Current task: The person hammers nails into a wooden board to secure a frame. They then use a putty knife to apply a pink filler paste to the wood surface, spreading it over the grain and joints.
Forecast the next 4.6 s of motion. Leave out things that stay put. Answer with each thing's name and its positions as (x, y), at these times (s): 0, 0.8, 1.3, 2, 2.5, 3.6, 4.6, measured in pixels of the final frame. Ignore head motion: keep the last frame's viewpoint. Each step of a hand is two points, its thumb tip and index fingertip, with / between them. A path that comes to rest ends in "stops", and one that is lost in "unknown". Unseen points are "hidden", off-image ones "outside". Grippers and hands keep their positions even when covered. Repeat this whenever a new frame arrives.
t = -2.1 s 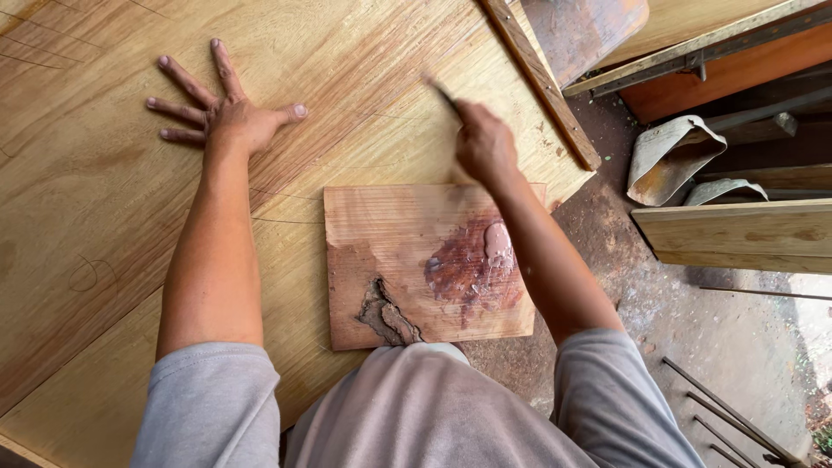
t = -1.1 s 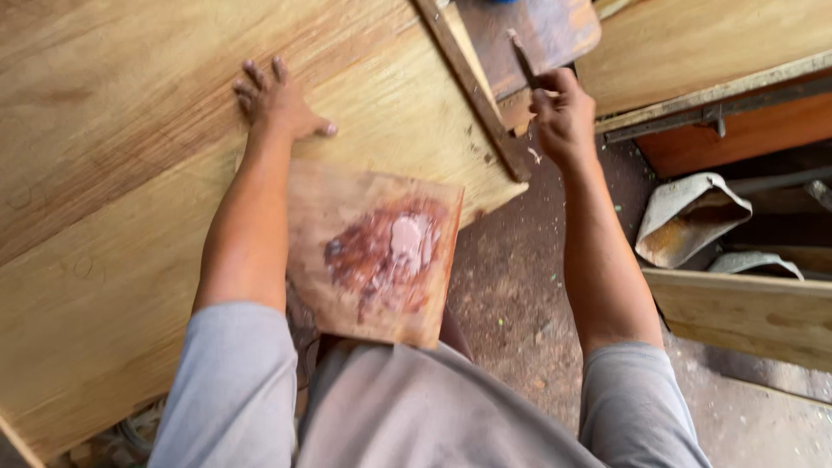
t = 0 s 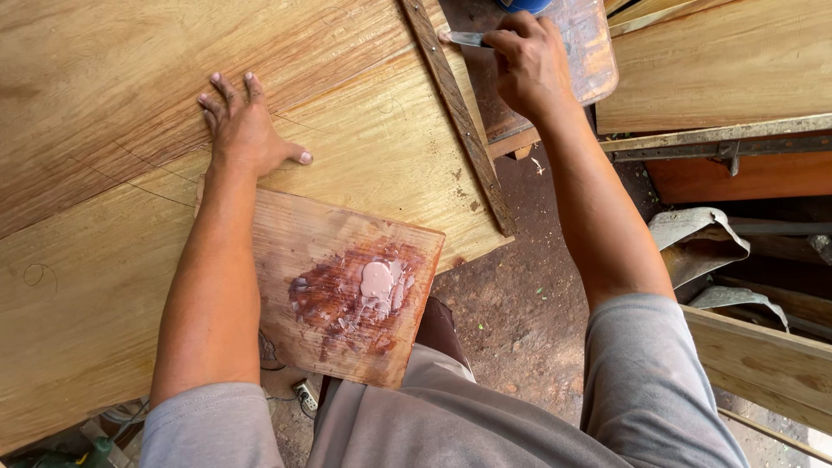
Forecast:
narrow putty knife: (478, 40) (481, 37) (481, 29) (475, 27) (476, 41) (516, 322) (609, 278)
small wooden mixing board with pink filler: (318, 281) (318, 281) (318, 281) (318, 281) (318, 281) (318, 281) (420, 257)
right hand: (502, 46)/(489, 40) (522, 31)/(497, 32) (521, 29)/(504, 32) (508, 21)/(479, 20) (508, 39)/(488, 37) (489, 329)/(491, 313) (603, 272)/(579, 284)

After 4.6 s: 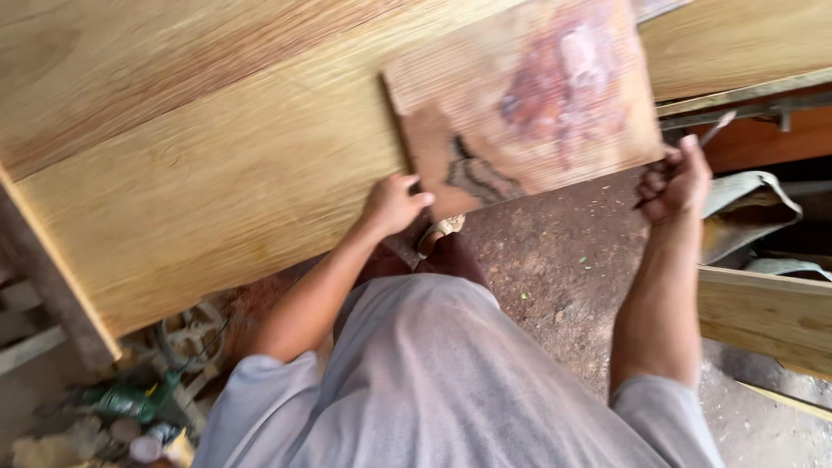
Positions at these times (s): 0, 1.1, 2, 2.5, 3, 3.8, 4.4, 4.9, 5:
narrow putty knife: (697, 144) (300, 87) (383, 52) (383, 50) (350, 53) (365, 61) (326, 75) (349, 63) (346, 77)
small wooden mixing board with pink filler: (523, 107) (413, 36) stops
left hand: (429, 197)/(413, 176) (194, 5)/outside (192, 10)/outside stops
right hand: (691, 139)/(666, 158) (307, 116)/(308, 96) (376, 74)/(393, 60) (370, 68)/(389, 54) (340, 76)/(356, 55) (361, 92)/(369, 69) (331, 102)/(335, 81) (348, 95)/(354, 75) (351, 91)/(356, 73)

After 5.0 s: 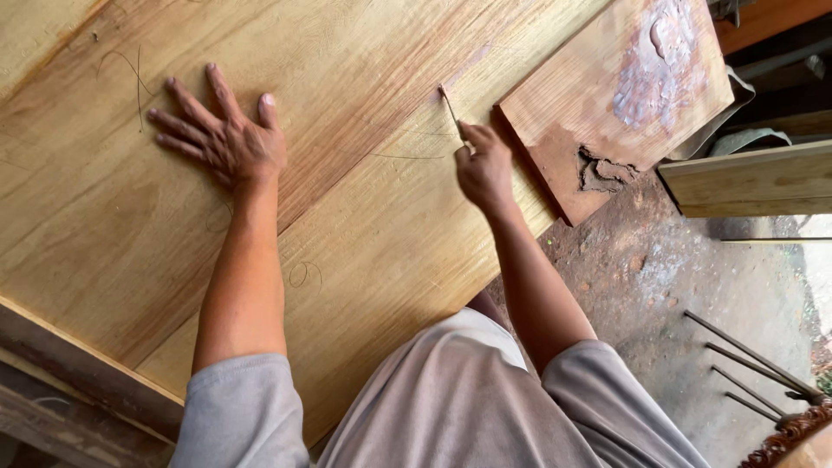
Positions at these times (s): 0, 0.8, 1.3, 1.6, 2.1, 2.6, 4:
narrow putty knife: (456, 122) (504, 82) (496, 74) (463, 97) (485, 83) (489, 98) (498, 75)
right hand: (470, 138)/(465, 115) (496, 109)/(499, 87) (496, 103)/(500, 80) (462, 131)/(466, 105) (485, 112)/(498, 83) (487, 132)/(496, 95) (484, 111)/(509, 80)

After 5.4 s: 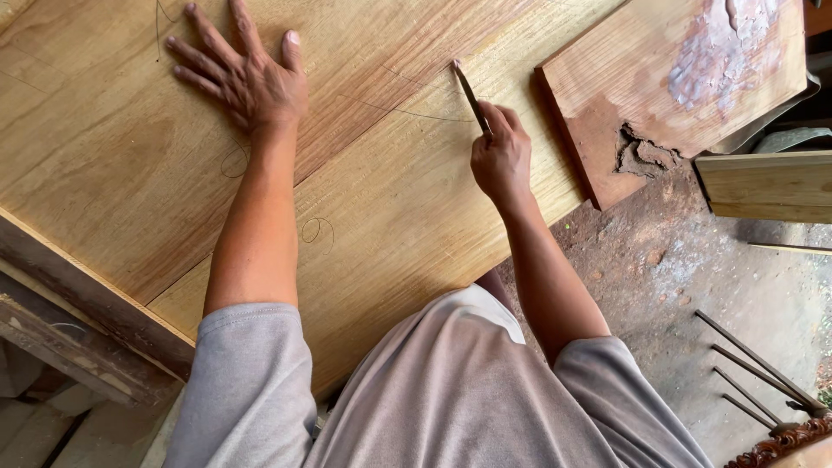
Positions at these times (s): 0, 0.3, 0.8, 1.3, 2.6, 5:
narrow putty knife: (472, 100) (488, 95) (432, 132) (475, 99) (430, 124) (405, 149)
left hand: (295, 37)/outside (295, 34)/outside (293, 31)/outside (294, 33)/outside (296, 21)/outside (287, 29)/(231, 12)
right hand: (489, 138)/(481, 104) (497, 129)/(489, 105) (448, 154)/(443, 139) (486, 128)/(476, 111) (453, 142)/(441, 126) (436, 167)/(427, 151)

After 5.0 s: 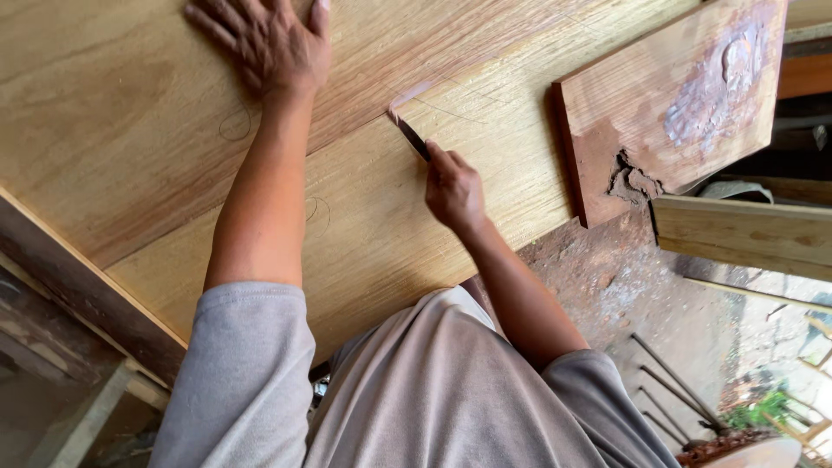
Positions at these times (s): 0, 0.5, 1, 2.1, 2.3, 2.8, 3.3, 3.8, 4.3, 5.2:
narrow putty knife: (412, 138) (503, 86) (457, 115) (411, 68) (401, 45) (446, 25) (383, 71) (471, 70) (541, 144) (461, 316)
left hand: outside outside (245, 78)/(187, 35) (201, 207)/(134, 212) (202, 205)/(144, 211) (320, 179)/(242, 128) (327, 166)/(258, 115) (325, 149)/(246, 96) (340, 138)/(259, 89) (347, 350)/(318, 350)
right hand: (442, 159)/(433, 142) (495, 110)/(495, 96) (471, 144)/(457, 119) (455, 8)/(404, 50) (446, 14)/(409, 45) outside/(454, 7) (422, 21)/(391, 49) (500, 108)/(494, 105) (537, 158)/(536, 159) (450, 193)/(468, 190)

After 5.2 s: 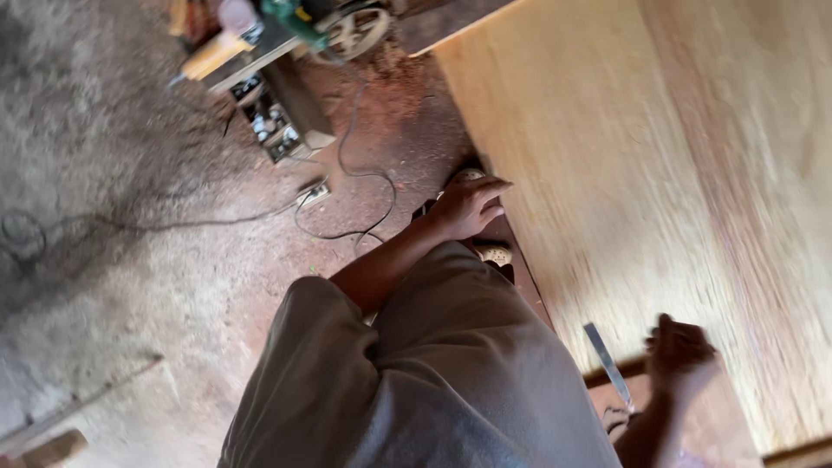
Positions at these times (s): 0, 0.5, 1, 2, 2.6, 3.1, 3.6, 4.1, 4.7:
claw hammer with wooden handle: hidden hidden (181, 236) (187, 225) (343, 211) (513, 295) (563, 275) (540, 205) (538, 218)
left hand: (502, 212)/(512, 185) (263, 223)/(265, 218) (183, 262)/(191, 259) (168, 251)/(172, 249) (271, 153)/(276, 146) (457, 127)/(469, 114) (561, 137)/(564, 131) (691, 141)/(696, 145) (645, 135)/(670, 123)
right hand: (664, 319)/(660, 332) (407, 232)/(412, 232) (233, 250)/(248, 255) (199, 236)/(201, 234) (329, 259)/(337, 244) (480, 295)/(497, 298) (530, 276)/(560, 283) (537, 229)/(553, 213) (795, 434)/(809, 437)

